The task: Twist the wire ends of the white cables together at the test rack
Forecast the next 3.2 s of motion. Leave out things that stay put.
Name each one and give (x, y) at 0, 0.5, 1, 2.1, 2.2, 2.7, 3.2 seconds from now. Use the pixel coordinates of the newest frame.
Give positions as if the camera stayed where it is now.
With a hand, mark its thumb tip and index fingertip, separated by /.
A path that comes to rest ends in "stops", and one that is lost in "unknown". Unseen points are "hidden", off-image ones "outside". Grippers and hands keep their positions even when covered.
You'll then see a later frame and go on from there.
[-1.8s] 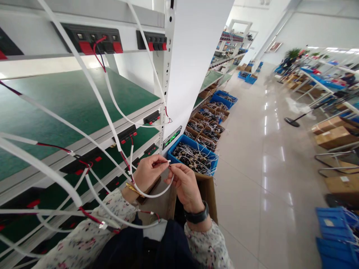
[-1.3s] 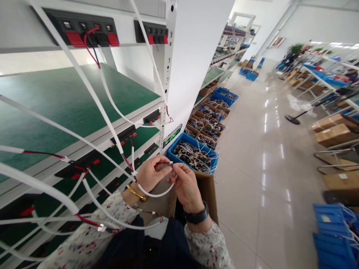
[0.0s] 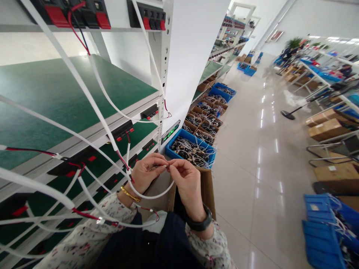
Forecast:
white cable with red and black wire ends: (138, 194) (137, 194) (137, 194) (136, 198) (136, 198) (134, 200) (133, 204)
left hand: (166, 167)/(168, 166) (166, 167)/(167, 166) (167, 169)/(169, 169) (166, 172)/(166, 173) (166, 173)/(166, 174) (166, 174)/(166, 177) (165, 177)/(166, 179)
right hand: (170, 166)/(170, 168) (169, 166)/(169, 168) (169, 168)/(169, 171) (169, 174)/(167, 175) (169, 175)/(166, 177) (170, 175)/(170, 176) (170, 180)/(172, 183)

